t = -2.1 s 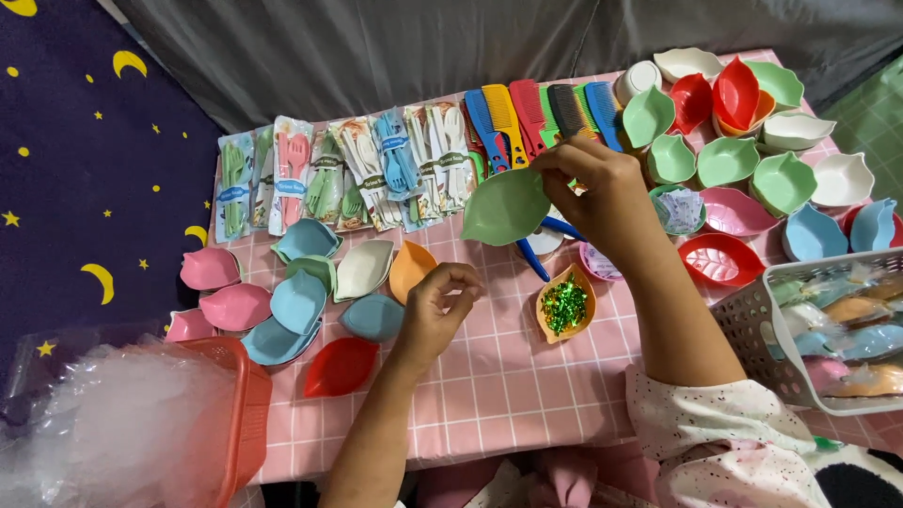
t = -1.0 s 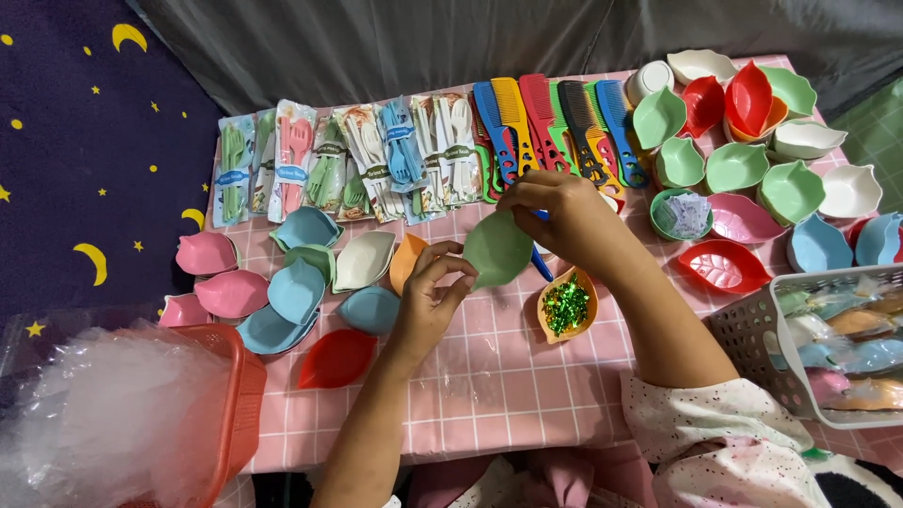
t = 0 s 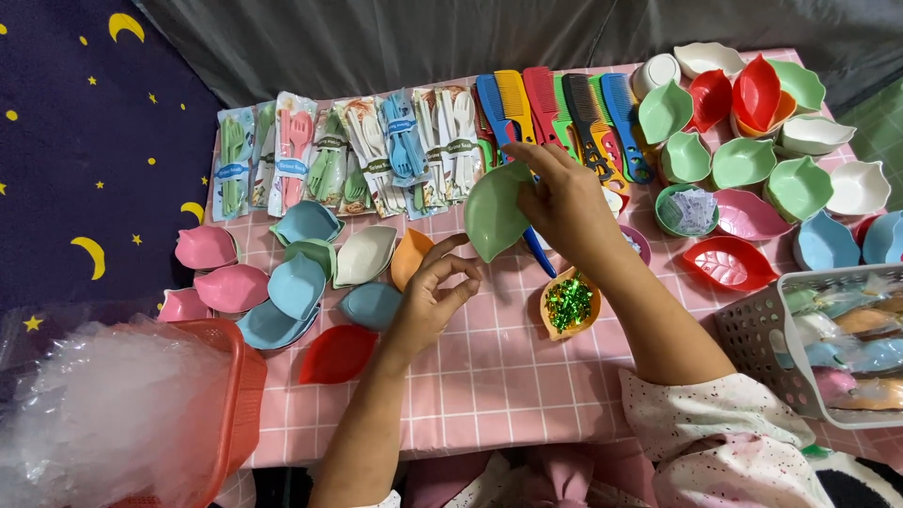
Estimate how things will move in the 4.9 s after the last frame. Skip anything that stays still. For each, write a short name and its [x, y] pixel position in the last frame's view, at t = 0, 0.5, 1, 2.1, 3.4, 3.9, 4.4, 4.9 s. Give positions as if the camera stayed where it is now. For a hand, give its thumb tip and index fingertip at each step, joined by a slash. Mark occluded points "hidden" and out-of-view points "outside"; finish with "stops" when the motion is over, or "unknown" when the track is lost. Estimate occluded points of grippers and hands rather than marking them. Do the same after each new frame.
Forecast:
green leaf-shaped dish: [498, 212] [493, 217] [485, 248] [486, 294] [479, 281] [483, 287] [484, 291] [471, 270]
heart-shaped paper tag: hidden hidden hidden hidden [601, 198] [500, 233] [495, 279] [472, 274]
left hand: [474, 282]/[475, 280] [470, 276]/[470, 274] [459, 268]/[460, 264] [468, 267]/[480, 265] [449, 259]/[463, 256] [460, 265]/[471, 253] [464, 263]/[476, 254] [443, 255]/[454, 240]
right hand: [529, 187]/[505, 151] [526, 196]/[503, 164] [511, 221]/[484, 197] [494, 247]/[498, 250] [608, 200]/[620, 184] [516, 218]/[508, 217] [485, 241]/[474, 244] [489, 259]/[484, 239]

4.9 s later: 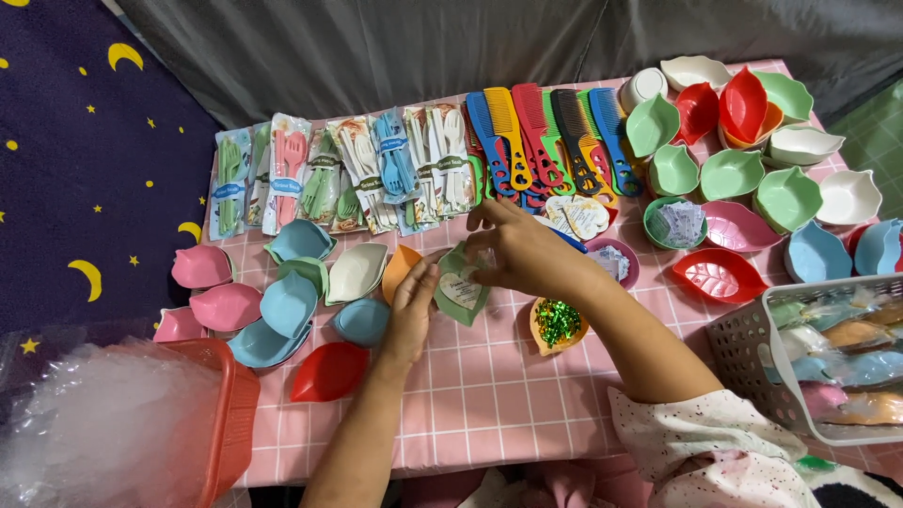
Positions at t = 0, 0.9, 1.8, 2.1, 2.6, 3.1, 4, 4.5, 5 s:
green leaf-shaped dish: [460, 285] [483, 289] [486, 271] [494, 282] [495, 286] [497, 276] [509, 272] [504, 267] [499, 270]
clear plastic bag: [460, 291] [483, 284] [487, 262] [494, 276] [495, 281] [496, 270] [509, 269] [502, 263] [497, 265]
heart-shaped paper tag: [460, 289] [483, 297] [482, 290] [480, 294] [479, 299] [487, 288] [502, 285] [500, 276] [493, 278]
left hand: [433, 271]/[443, 255] [448, 270]/[465, 252] [453, 209]/[477, 202] [500, 233]/[516, 235] [491, 249]/[509, 230] [497, 238]/[498, 228] [510, 253]/[510, 230] [484, 233]/[488, 229] [479, 230]/[480, 228]
right hand: [476, 274]/[471, 254] [485, 249]/[472, 231] [523, 214]/[518, 202] [509, 241]/[498, 221] [511, 220]/[497, 229] [503, 236]/[484, 214] [512, 232]/[503, 231] [504, 233]/[493, 213] [497, 237]/[491, 239]

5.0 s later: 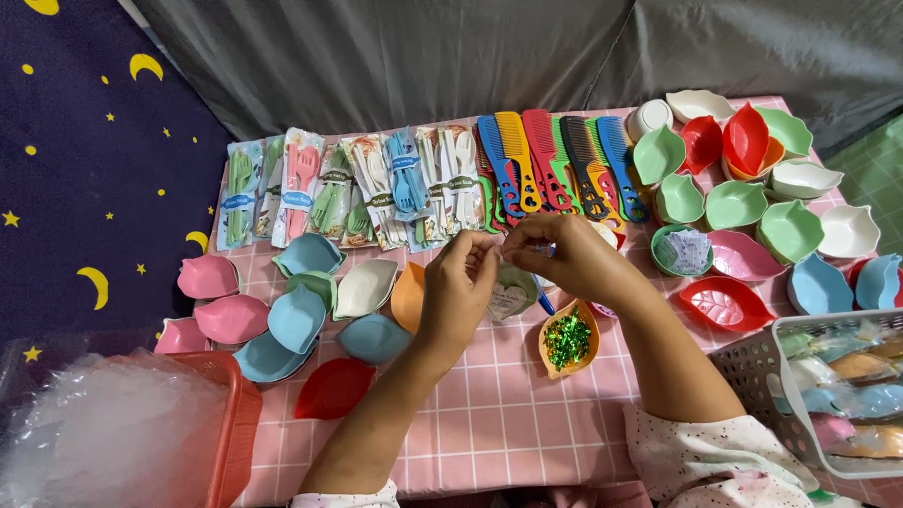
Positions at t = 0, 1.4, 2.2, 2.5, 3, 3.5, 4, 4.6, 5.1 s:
green leaf-shaped dish: [512, 291] [510, 298] [507, 296] [511, 292] [501, 287] [504, 286] [502, 286] [496, 279] [503, 296]
clear plastic bag: [511, 286] [510, 294] [506, 294] [510, 289] [501, 282] [503, 282] [500, 282] [496, 276] [503, 292]
heart-shaped paper tag: [506, 299] [511, 305] [511, 306] [514, 299] [498, 295] [499, 294] [499, 293] [494, 304] [489, 313]
left hand: [493, 251]/[495, 249] [485, 250]/[486, 256] [481, 253]/[487, 252] [490, 263]/[490, 251] [485, 261]/[489, 249] [496, 266]/[492, 254] [482, 256]/[483, 253] [489, 249]/[498, 246] [503, 254]/[528, 250]
right hand: [511, 258]/[505, 260] [504, 262]/[502, 258] [500, 260]/[485, 252] [499, 257]/[488, 254] [501, 260]/[489, 254] [504, 252]/[492, 254] [496, 257]/[499, 249] [489, 265]/[501, 252] [510, 233]/[510, 242]

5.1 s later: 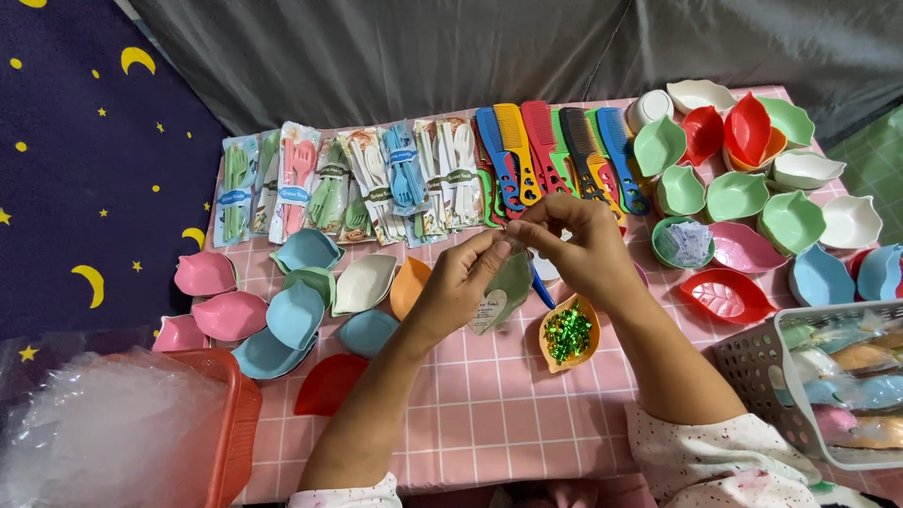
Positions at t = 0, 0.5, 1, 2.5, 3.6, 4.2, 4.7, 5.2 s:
green leaf-shaped dish: [504, 289] [499, 293] [474, 287] hidden [472, 263] [441, 283] [405, 305] [424, 315]
clear plastic bag: [504, 285] [499, 289] [475, 282] hidden [472, 263] [441, 283] [405, 305] [424, 315]
heart-shaped paper tag: [490, 306] [489, 307] [463, 299] hidden hidden hidden hidden [431, 308]
blue-handled cutting pliers: [538, 279] [538, 279] [538, 279] [628, 224] [650, 233] [596, 254] [513, 290] [529, 306]
white spool of gold twist tie: [547, 262] [547, 262] [547, 262] [546, 254] [518, 259] stops
left hand: [503, 246]/[529, 242] [503, 249]/[518, 244] [488, 246]/[499, 249] [534, 253]/[533, 259] [501, 257]/[496, 251] [493, 283]/[496, 294] [481, 295]/[473, 293] [465, 280]/[467, 288]
right hand: [510, 225]/[511, 234] [498, 243]/[499, 243] [509, 239]/[518, 222] [656, 262]/[592, 232] [663, 260]/[599, 230] [613, 280]/[562, 262] [512, 311]/[499, 299] [537, 316]/[524, 318]

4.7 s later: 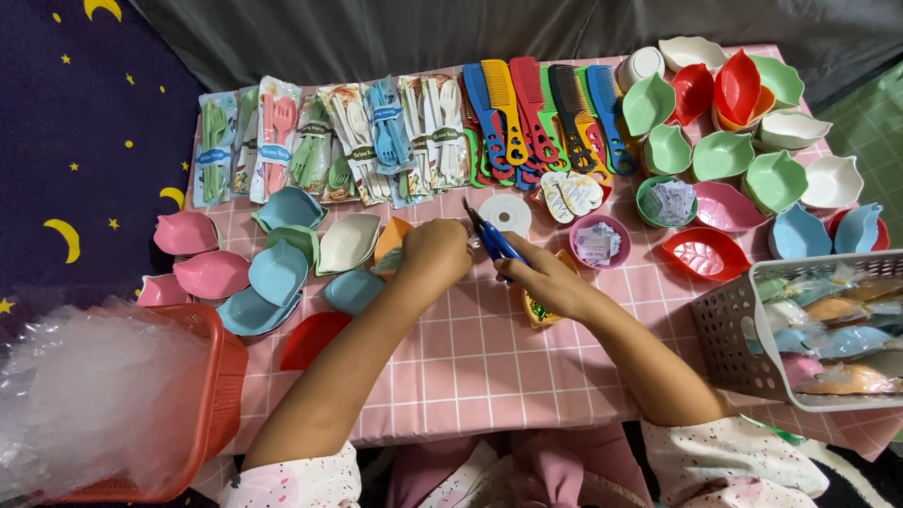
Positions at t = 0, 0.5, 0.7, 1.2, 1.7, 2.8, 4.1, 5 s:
green leaf-shaped dish: [389, 262] [408, 272] [396, 268] [390, 264] [388, 264] [380, 252] [367, 240] [384, 247]
clear plastic bag: [389, 262] [408, 272] [396, 268] [390, 264] [388, 264] [380, 252] [367, 240] [384, 247]
heart-shaped paper tag: hidden [415, 264] [405, 263] [400, 261] [397, 261] [388, 249] [377, 237] [390, 246]
blue-handled cutting pliers: [492, 238] [510, 249] [476, 263] [473, 261] [471, 254] [471, 252] [464, 242] [464, 248]
short gold twist tie: hidden [453, 232] [442, 229] [437, 230] stops
left hand: [465, 253]/[458, 251] [449, 236]/[451, 245] [440, 233]/[438, 241] [433, 231]/[432, 239] [428, 228]/[427, 236] [438, 225]/[426, 231] [430, 211]/[422, 220] [435, 223]/[428, 227]
right hand: [494, 265]/[482, 255] [518, 268]/[506, 272] [493, 287]/[473, 282] [483, 279]/[470, 288] [475, 271]/[472, 279] [473, 274]/[473, 283] [465, 255]/[478, 278] [473, 257]/[478, 285]

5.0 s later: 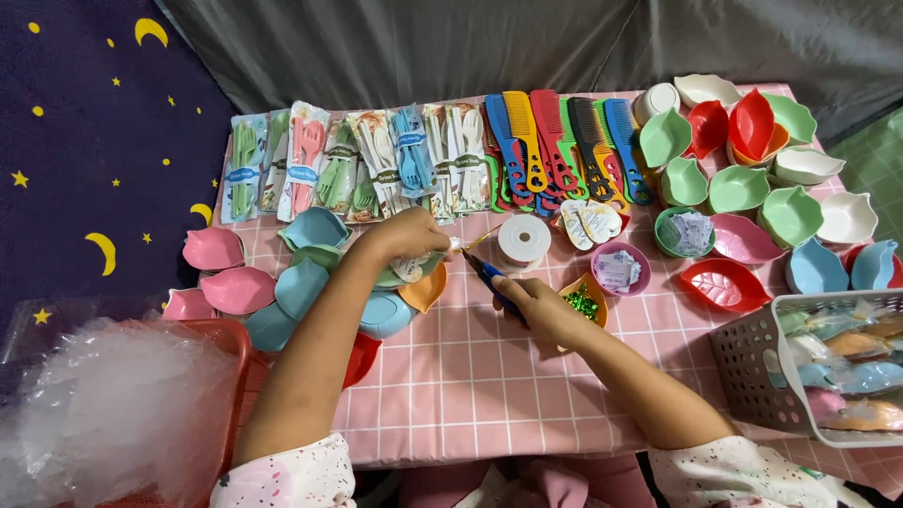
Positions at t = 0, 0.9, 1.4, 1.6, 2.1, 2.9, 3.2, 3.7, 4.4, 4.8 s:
green leaf-shaped dish: [405, 270] [397, 268] [398, 268] [399, 270] [396, 272] [452, 289] [467, 295] [481, 299] [508, 303] [499, 308]
clear plastic bag: [405, 270] [397, 268] [398, 268] [399, 270] [396, 272] [450, 291] [467, 295] [481, 299] [506, 303] [498, 311]
heart-shaped paper tag: [411, 268] [403, 265] [402, 267] [403, 267] [402, 270] [445, 301] [458, 307] [470, 311] [492, 322] [503, 327]
blue-handled cutting pliers: [485, 272] [483, 277] [483, 276] [484, 278] [491, 268] [509, 235] stops
short gold twist tie: [454, 250] [451, 246] [451, 248] [450, 247] [450, 248] [479, 247] [494, 265] [503, 268] [493, 268] [493, 265]
left hand: [456, 248]/[448, 251] [451, 247]/[443, 250] [451, 249]/[443, 252] [453, 250]/[443, 251] [450, 248]/[442, 252] [478, 245]/[489, 247] [493, 267]/[502, 274] [505, 271]/[514, 279] [487, 263]/[490, 263] [484, 272]/[494, 260]
right hand: [494, 282]/[497, 310] [487, 287]/[490, 317] [487, 288]/[492, 313] [484, 295]/[498, 304] [494, 284]/[499, 309] [508, 256]/[539, 220] [505, 251]/[501, 241] [511, 260]/[507, 263] [504, 267]/[503, 269] [501, 268]/[500, 270]

